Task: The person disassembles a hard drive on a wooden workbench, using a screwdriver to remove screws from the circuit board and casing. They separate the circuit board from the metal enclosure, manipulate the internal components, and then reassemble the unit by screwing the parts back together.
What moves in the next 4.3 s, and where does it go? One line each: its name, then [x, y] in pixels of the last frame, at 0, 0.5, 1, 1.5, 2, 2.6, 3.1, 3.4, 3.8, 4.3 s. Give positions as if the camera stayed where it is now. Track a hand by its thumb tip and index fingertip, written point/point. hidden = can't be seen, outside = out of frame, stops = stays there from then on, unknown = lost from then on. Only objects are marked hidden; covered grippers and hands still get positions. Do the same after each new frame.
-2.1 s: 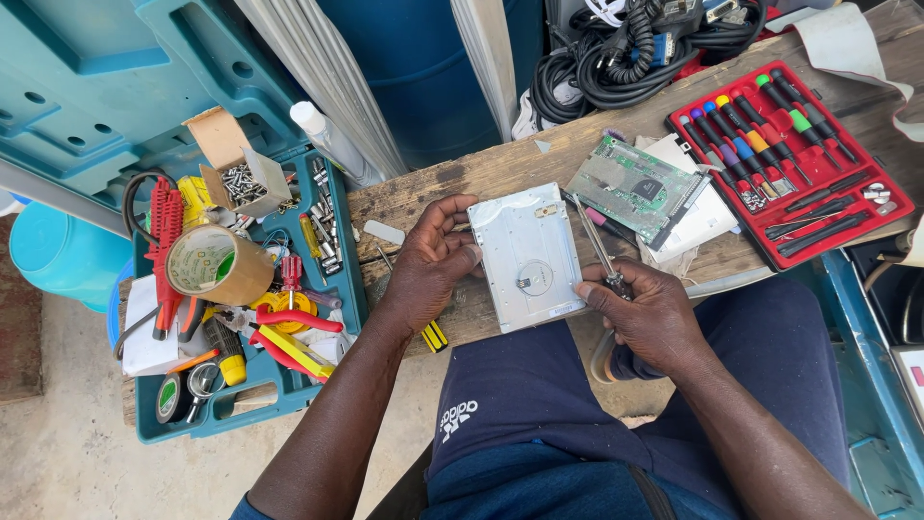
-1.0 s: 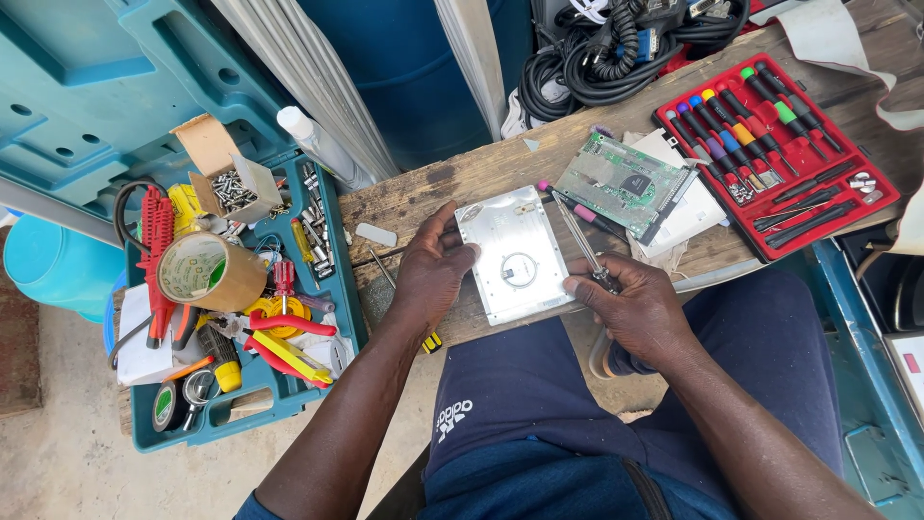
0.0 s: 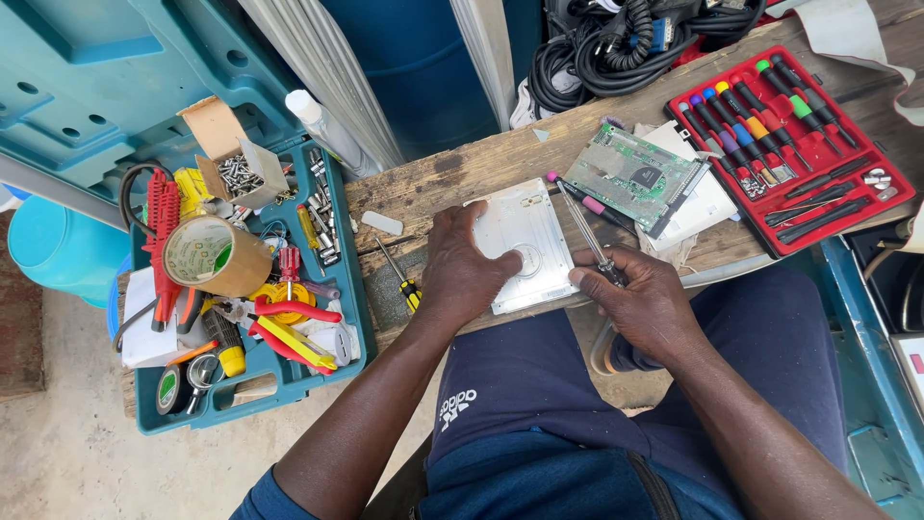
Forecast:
silver metal hard drive enclosure: [521, 246] [524, 245] [516, 233] [517, 228] [518, 226] [519, 227] stops
clear-handled screwdriver: [593, 243] [599, 227] [676, 228] [631, 237] [627, 221] [617, 225] [616, 225] [658, 203] [670, 206] [670, 207]
left hand: [514, 258]/[482, 209] [502, 251]/[476, 251] [489, 217]/[470, 226] [494, 233]/[473, 214] [494, 240]/[473, 214] [492, 241]/[474, 215] [493, 244]/[475, 216] [496, 241]/[477, 212] [485, 214]/[483, 211] [478, 215]/[483, 210]
right hand: [579, 271]/[579, 255] [607, 256]/[608, 234] [693, 208]/[726, 185] [588, 237]/[599, 215] [563, 244]/[559, 234] [549, 232]/[552, 226] [547, 231]/[553, 228] [576, 219]/[572, 220] [602, 216]/[595, 221] [604, 214]/[595, 220]

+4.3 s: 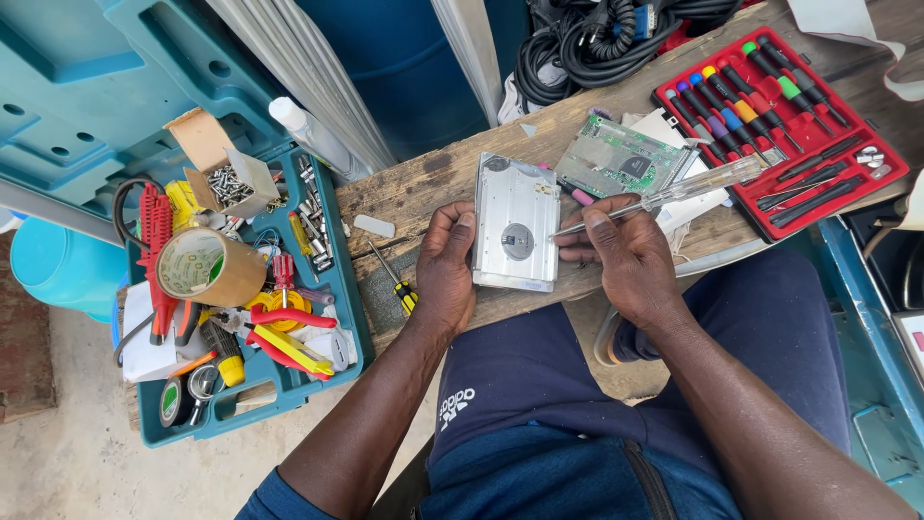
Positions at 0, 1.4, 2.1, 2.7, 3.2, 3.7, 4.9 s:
clear-handled screwdriver: [658, 199] [657, 198] [655, 204] [631, 217] [704, 196] [695, 233] [607, 268]
left hand: [468, 216]/[474, 210] [477, 227]/[457, 207] [486, 235]/[480, 213] [496, 242]/[498, 221] [510, 247]/[523, 231] [509, 263]/[506, 229] [496, 244]/[495, 216]
right hand: [593, 210]/[584, 216] [598, 212]/[584, 217] [594, 225]/[582, 221] [569, 247]/[573, 229] [636, 203]/[646, 180] [642, 224]/[630, 217] [572, 256]/[562, 252]

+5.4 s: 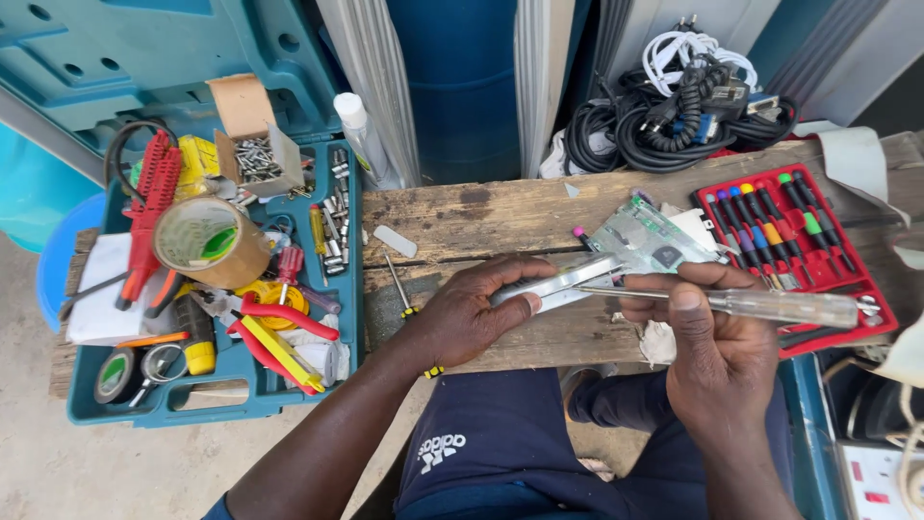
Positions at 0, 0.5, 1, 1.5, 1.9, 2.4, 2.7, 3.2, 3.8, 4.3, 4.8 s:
silver metal hard drive enclosure: [557, 283] [561, 274] [542, 268] [493, 254] [510, 262] [500, 261] [500, 261] [517, 272] [514, 266] [515, 269] [493, 256]
clear-handled screwdriver: [718, 300] [773, 266] [720, 273] [596, 292] [597, 289] [586, 295] stops
yellow and black screwdriver: [409, 312] [409, 312] [409, 312] [409, 312] [409, 312] [421, 333] [442, 328] [631, 334] [620, 288] [599, 257] [572, 263]
left hand: [533, 299]/[556, 270] [533, 289]/[558, 260] [511, 274]/[530, 246] [452, 259]/[470, 234] [494, 282]/[496, 253] [488, 273]/[498, 252] [483, 270]/[497, 252] [489, 299]/[504, 258] [477, 293]/[498, 254] [481, 302]/[502, 259] [482, 293]/[486, 242]
right hand: [687, 290]/[689, 276] [736, 261]/[762, 273] [706, 289]/[712, 272] [586, 302]/[599, 290] [580, 288]/[597, 275] [401, 393]/[439, 337] [460, 363]/[463, 340] [716, 359]/[703, 327] [682, 292]/[703, 280] [630, 230]/[670, 222] [597, 248]/[623, 243]

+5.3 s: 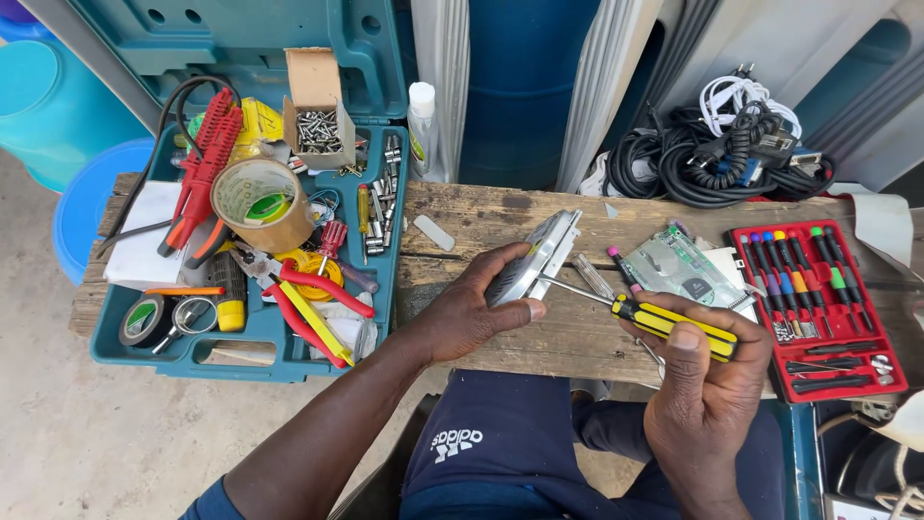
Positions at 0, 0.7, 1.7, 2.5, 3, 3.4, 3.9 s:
silver metal hard drive enclosure: [536, 260] [533, 253] [561, 282] [561, 281] [546, 284] [535, 292] [532, 293]
yellow and black screwdriver: [635, 312] [615, 326] [656, 340] [618, 288] [613, 270] [609, 273] [582, 260]
left hand: [537, 310]/[529, 246] [524, 286]/[524, 238] [567, 344]/[552, 263] [566, 350]/[556, 257] [551, 348]/[553, 261] [532, 363]/[497, 292] [488, 338]/[497, 322]
right hand: [686, 329]/[698, 316] [663, 352]/[671, 340] [693, 374]/[716, 351] [611, 272]/[646, 260] [596, 245]/[622, 229] [590, 237]/[611, 219] [572, 215]/[603, 197]

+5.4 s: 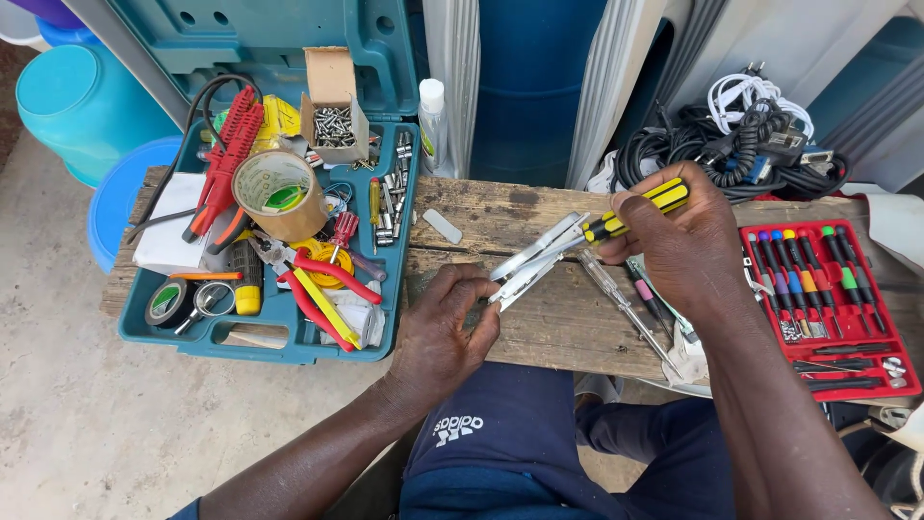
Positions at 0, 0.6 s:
yellow and black screwdriver: [599, 230] [586, 260]
right hand: [621, 194]/[631, 193] [604, 237]/[632, 234]

